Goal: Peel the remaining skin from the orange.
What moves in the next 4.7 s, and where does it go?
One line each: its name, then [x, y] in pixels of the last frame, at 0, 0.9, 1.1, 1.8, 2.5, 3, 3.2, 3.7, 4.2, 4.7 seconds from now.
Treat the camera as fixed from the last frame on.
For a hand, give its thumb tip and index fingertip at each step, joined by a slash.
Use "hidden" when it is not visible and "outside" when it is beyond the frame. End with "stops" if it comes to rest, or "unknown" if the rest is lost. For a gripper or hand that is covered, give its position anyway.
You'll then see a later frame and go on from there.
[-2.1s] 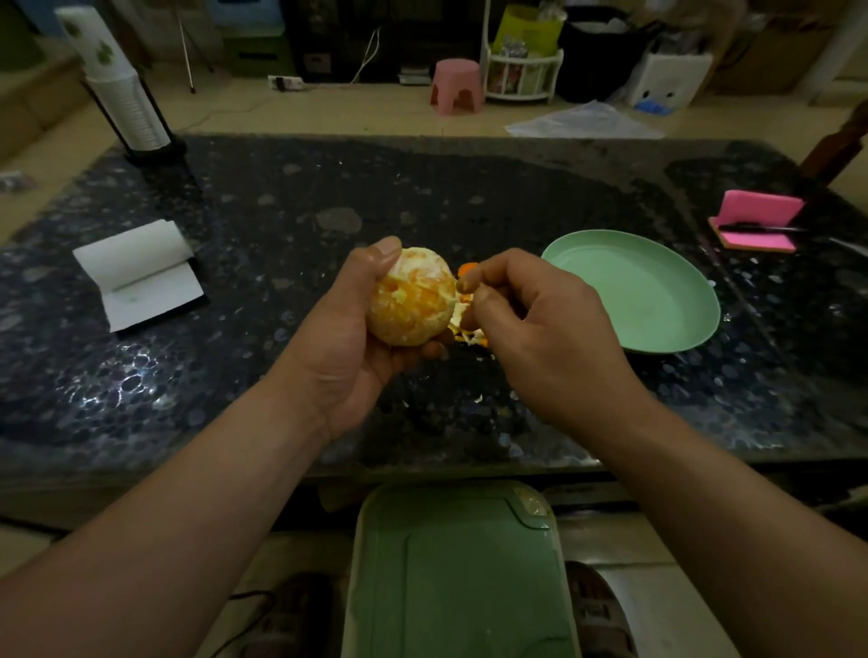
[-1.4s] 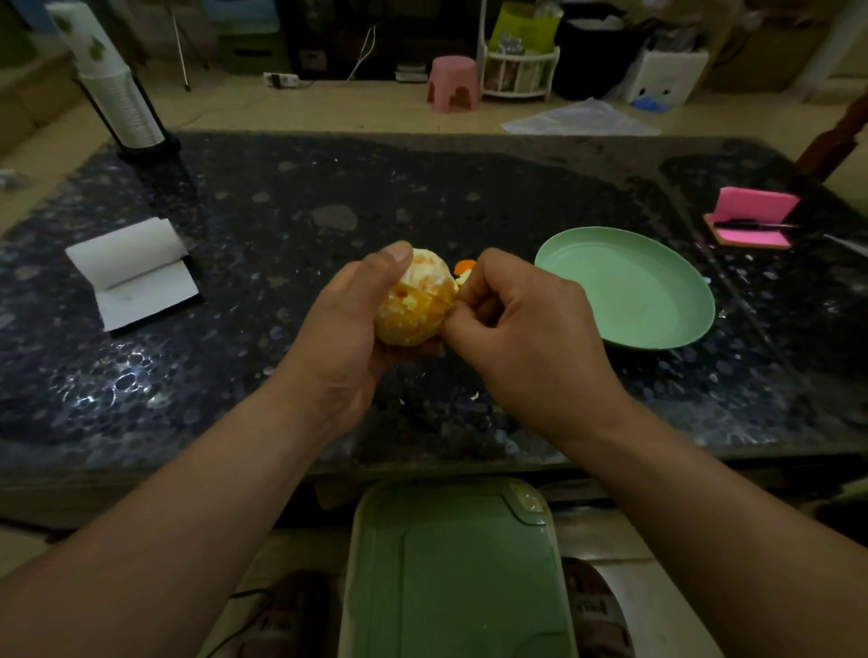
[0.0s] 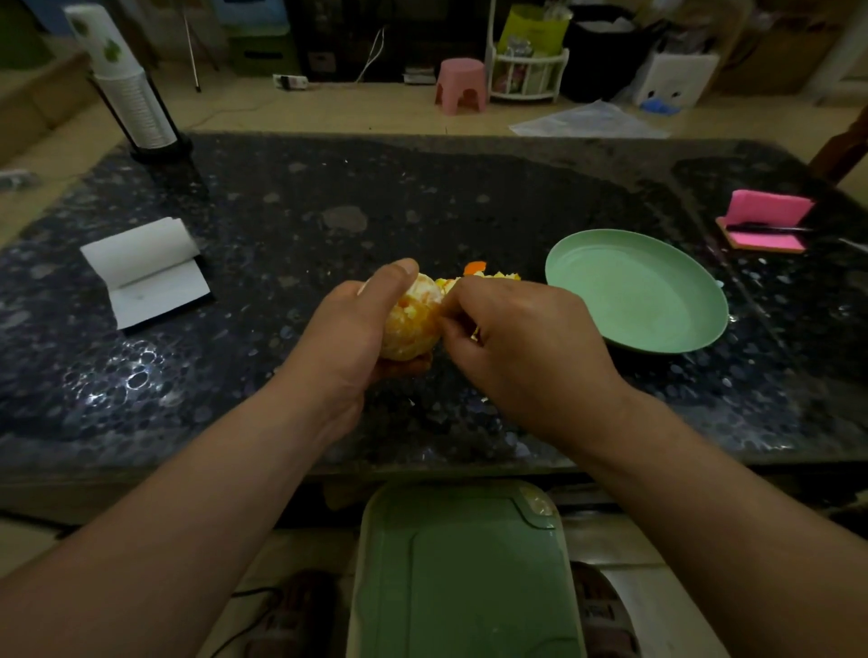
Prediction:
peeled orange: [408, 317] [404, 305] [405, 303] [412, 305] [406, 298] [412, 301] [410, 301] [408, 299] [404, 298] [398, 295]
left hand: [406, 257]/[413, 285] [391, 250]/[424, 275] [388, 248]/[426, 272] [411, 259]/[415, 270] [399, 247]/[404, 264] [427, 262]/[413, 267] [410, 258]/[412, 271] [389, 249]/[426, 267] [381, 243]/[420, 263] [374, 242]/[412, 261]
right hand: [447, 317]/[458, 328] [455, 316]/[465, 323] [463, 297]/[456, 303] [455, 318]/[454, 333] [452, 307]/[450, 320] [451, 326]/[460, 340] [453, 325]/[462, 334] [456, 314]/[460, 322] [451, 310]/[461, 321] [461, 300]/[444, 296]

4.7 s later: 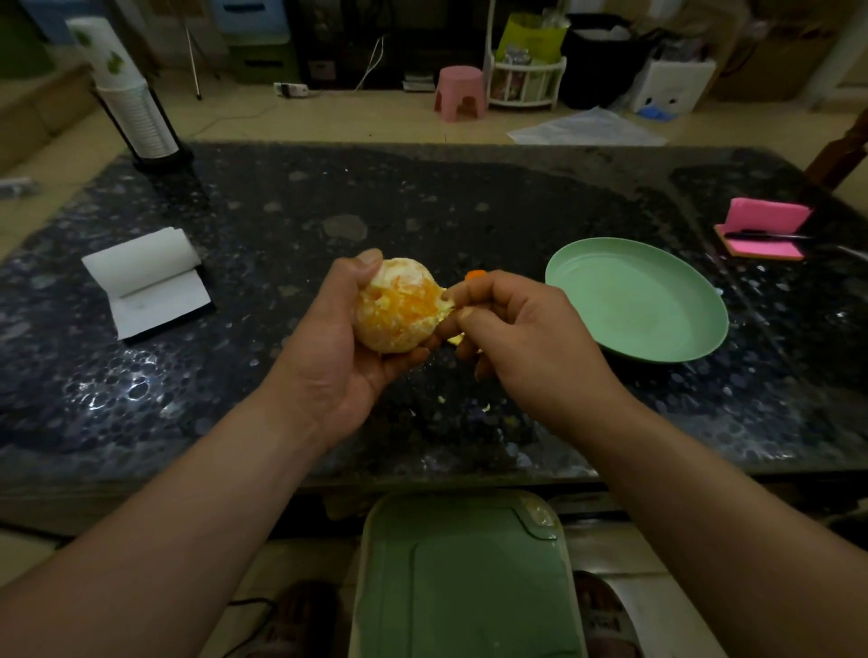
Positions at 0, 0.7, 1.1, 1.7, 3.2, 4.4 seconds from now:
peeled orange: [399, 307] [415, 311] [393, 305] [405, 305] [420, 298] [416, 302]
left hand: [375, 254]/[413, 272] [403, 261]/[424, 279] [363, 253]/[435, 285] [382, 251]/[434, 286] [427, 254]/[420, 269] [416, 256]/[425, 273]
right hand: [461, 311]/[444, 308] [464, 321]/[469, 334] [484, 301]/[467, 309] [474, 308]/[484, 319] [466, 312]/[467, 332] [468, 306]/[465, 319]

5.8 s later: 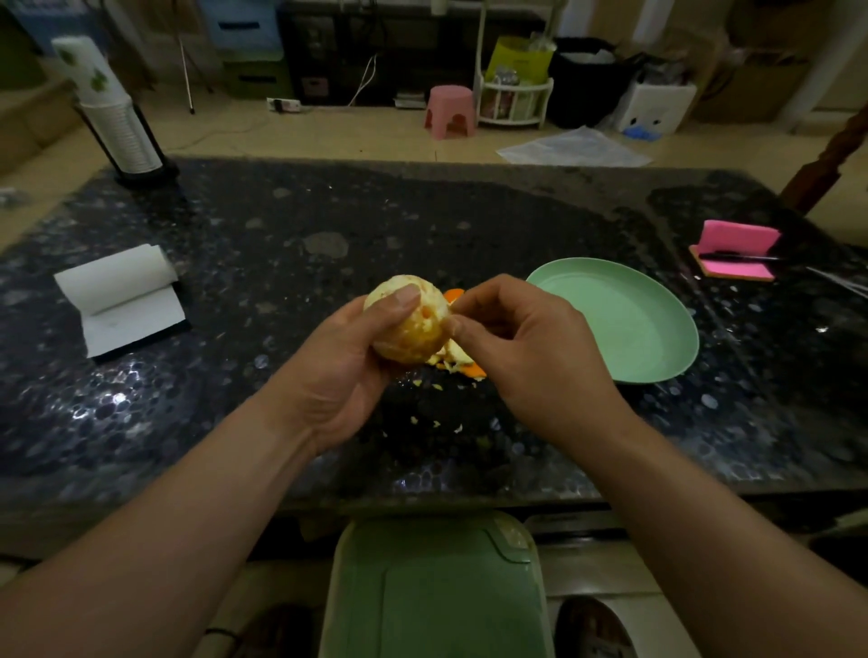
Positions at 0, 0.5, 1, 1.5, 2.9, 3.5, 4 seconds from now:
peeled orange: [408, 319] [406, 323] [401, 326] [397, 318] [391, 317] [400, 321] [386, 315]
left hand: [415, 295]/[427, 299] [432, 303]/[410, 295] [435, 313]/[402, 291] [419, 291]/[400, 290] [401, 293]/[395, 290] [399, 294]/[414, 295] [362, 274]/[409, 286]
right hand: [451, 323]/[452, 318] [454, 325]/[455, 332] [455, 332]/[458, 345] [451, 324]/[442, 317] [441, 323]/[442, 320] [459, 317]/[461, 328] [469, 303]/[465, 315]

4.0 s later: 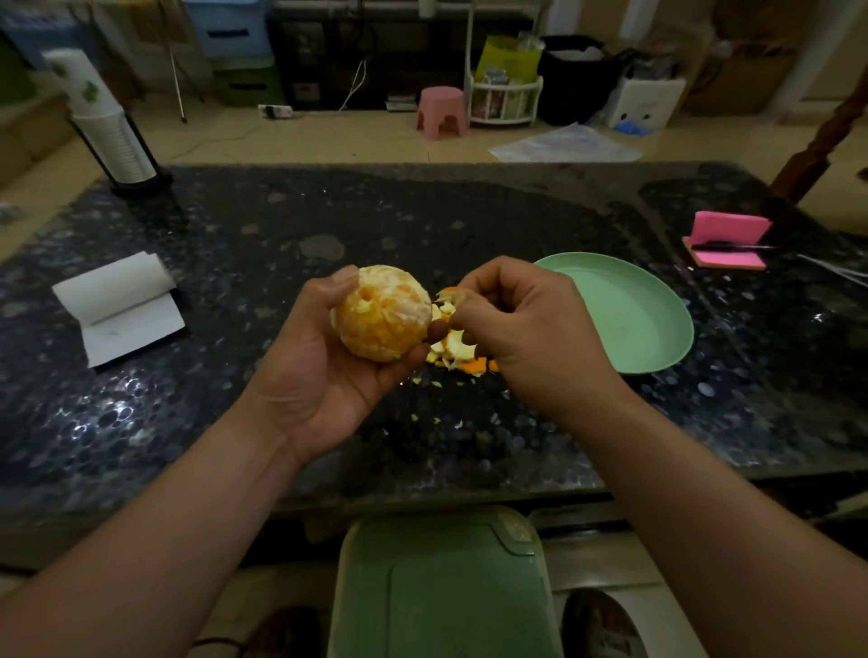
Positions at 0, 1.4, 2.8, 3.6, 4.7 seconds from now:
left hand: [358, 274]/[404, 284] [372, 283]/[404, 283] [400, 302]/[396, 293] [377, 295]/[393, 293] [373, 296]/[398, 291]
right hand: [464, 299]/[461, 311] [462, 300]/[446, 303] [449, 324]/[456, 336] [439, 320]/[433, 315] [455, 312]/[437, 305]

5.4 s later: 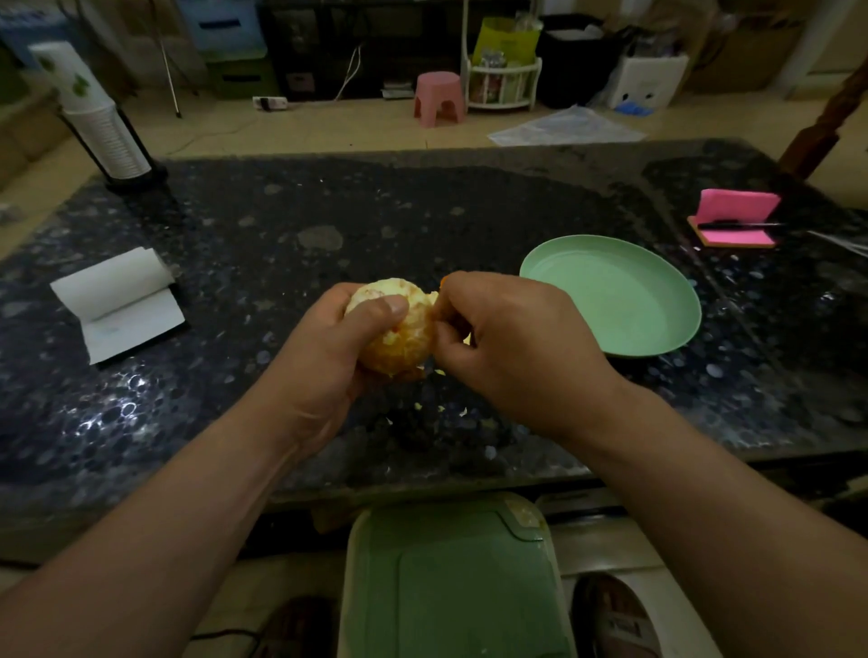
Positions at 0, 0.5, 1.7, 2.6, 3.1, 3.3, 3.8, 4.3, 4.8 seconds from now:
peeled orange: [392, 326] [390, 323] [381, 311] [376, 320] [369, 328] [376, 329] [384, 331] [384, 330] [392, 331]
left hand: [401, 303]/[401, 296] [388, 298]/[397, 293] [361, 284]/[395, 276] [363, 273]/[398, 283] [361, 279]/[397, 299] [373, 283]/[400, 297] [380, 287]/[408, 294] [380, 294]/[407, 297] [388, 303]/[416, 301]
right hand: [445, 322]/[456, 331] [438, 323]/[437, 319] [439, 311]/[432, 307] [476, 303]/[451, 319] [415, 316]/[412, 311] [418, 321]/[415, 317] [428, 319]/[430, 324] [428, 326]/[430, 328] [436, 327]/[443, 328]

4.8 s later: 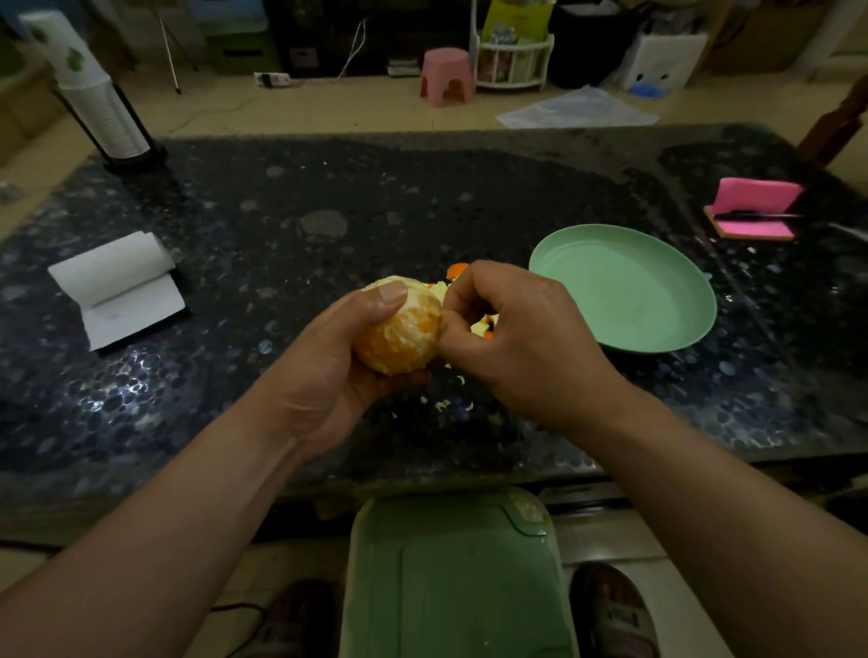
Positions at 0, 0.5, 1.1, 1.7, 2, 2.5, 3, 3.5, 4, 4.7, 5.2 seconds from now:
peeled orange: [399, 326] [377, 316] [394, 325] [406, 336] [408, 332] [406, 337] [405, 337] [398, 332] [388, 319] [402, 327] [396, 318]
left hand: [395, 297]/[425, 295] [362, 271]/[404, 281] [399, 298]/[410, 287] [416, 313]/[423, 304] [419, 310]/[428, 300] [409, 308]/[425, 302] [412, 308]/[430, 305] [399, 297]/[434, 303] [381, 290]/[414, 285] [411, 308]/[420, 285] [392, 296]/[414, 279]
right hand: [444, 323]/[452, 324] [466, 300]/[445, 297] [442, 311]/[444, 320] [447, 322]/[461, 335] [461, 315]/[466, 326] [453, 332]/[452, 326] [451, 328]/[458, 326] [449, 326]/[457, 325] [446, 305]/[441, 318] [457, 315]/[462, 332] [468, 302]/[453, 322]

